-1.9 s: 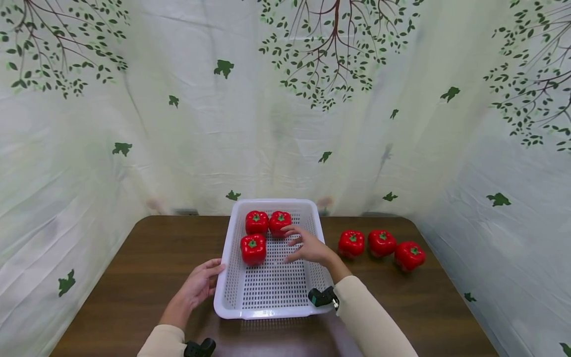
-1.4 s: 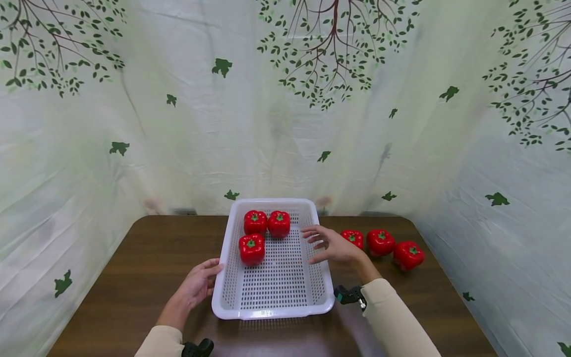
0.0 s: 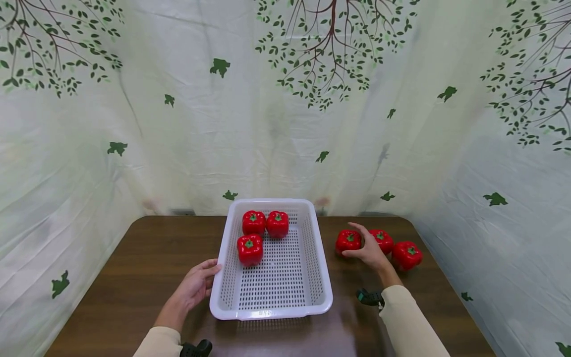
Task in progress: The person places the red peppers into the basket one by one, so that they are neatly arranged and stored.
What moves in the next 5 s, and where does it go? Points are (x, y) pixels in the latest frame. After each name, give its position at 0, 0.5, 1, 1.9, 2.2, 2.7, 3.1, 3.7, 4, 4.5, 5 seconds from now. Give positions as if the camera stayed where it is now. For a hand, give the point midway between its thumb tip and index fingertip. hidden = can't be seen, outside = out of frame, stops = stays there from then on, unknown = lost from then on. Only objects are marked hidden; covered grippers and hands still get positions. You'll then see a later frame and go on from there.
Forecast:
red bell pepper: (348, 243) (348, 242) (344, 243) (342, 247) (341, 249) (345, 246) (346, 242) (342, 240) (335, 235) (320, 230) (302, 230)
right hand: (339, 236) (340, 237) (336, 240) (334, 244) (333, 245) (337, 242) (336, 238) (333, 234) (328, 231) (312, 225) (295, 225)

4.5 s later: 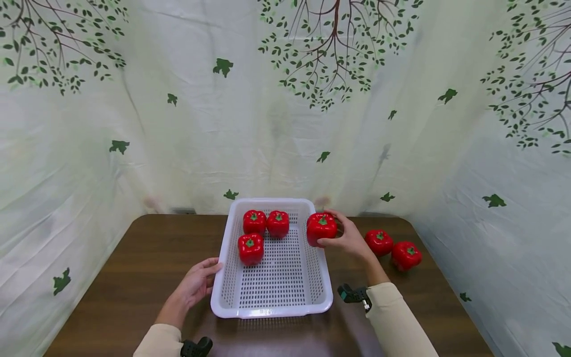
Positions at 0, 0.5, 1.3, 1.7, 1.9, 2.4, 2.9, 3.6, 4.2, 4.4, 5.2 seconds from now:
red bell pepper: (321, 229) (304, 229) (288, 236) (285, 239) (283, 241) (281, 245) stops
right hand: (313, 225) (296, 225) (280, 232) (277, 235) (275, 236) (273, 241) (272, 241) (278, 236) (297, 239) (310, 242) (374, 251)

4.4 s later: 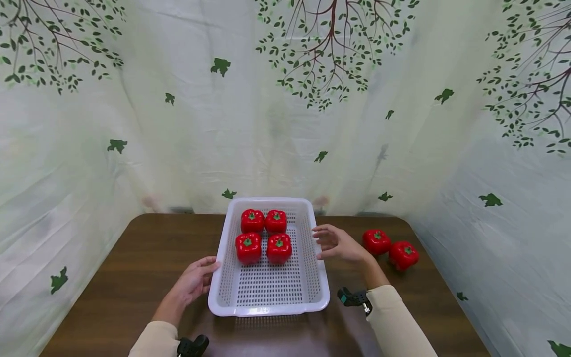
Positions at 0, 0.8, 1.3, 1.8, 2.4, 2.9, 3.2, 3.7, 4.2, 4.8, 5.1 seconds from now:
red bell pepper: (403, 256) (403, 256) (403, 256) (403, 256) (405, 251) (405, 251) (405, 253) (408, 256) (402, 264) (381, 267) (372, 264)
right hand: (307, 241) (371, 250) (401, 248) (397, 248) (396, 246) (398, 246) (400, 251) (404, 257) (397, 261) (373, 264) (364, 261)

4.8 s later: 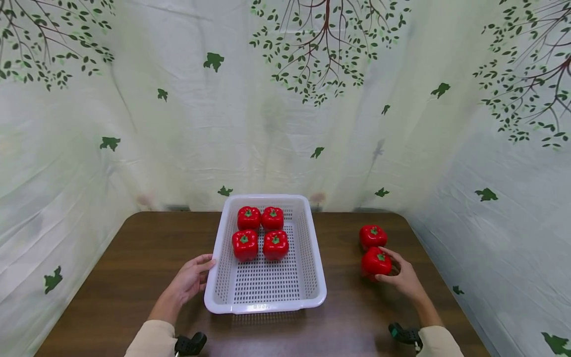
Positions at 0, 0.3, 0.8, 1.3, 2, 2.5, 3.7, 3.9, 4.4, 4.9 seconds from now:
red bell pepper: (377, 263) (368, 260) (355, 255) (346, 248) (325, 243) (308, 243) (269, 257) (261, 256) (248, 264) (242, 273)
right hand: (369, 260) (360, 258) (347, 251) (338, 245) (317, 239) (299, 239) (260, 254) (253, 254) (241, 262) (233, 271)

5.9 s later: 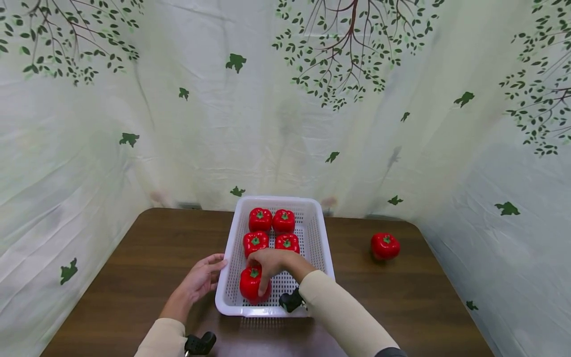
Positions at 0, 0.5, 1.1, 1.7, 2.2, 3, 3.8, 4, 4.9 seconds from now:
right hand: (245, 280) (242, 279) (261, 265) (302, 247) (339, 238) (377, 235) (374, 240) (373, 241) (371, 250)

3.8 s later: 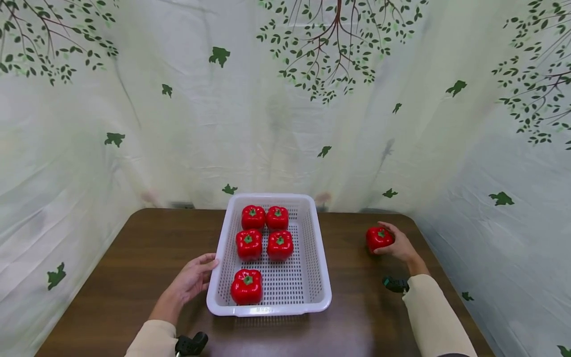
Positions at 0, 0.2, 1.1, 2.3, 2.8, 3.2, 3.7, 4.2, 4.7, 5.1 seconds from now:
red bell pepper: (380, 239) (380, 240) (376, 248) (364, 254) (358, 253) (357, 251) (351, 249) (338, 254) (321, 256) (311, 259)
right hand: (368, 235) (367, 236) (365, 245) (354, 251) (349, 249) (350, 245) (343, 244) (330, 249) (313, 252) (301, 255)

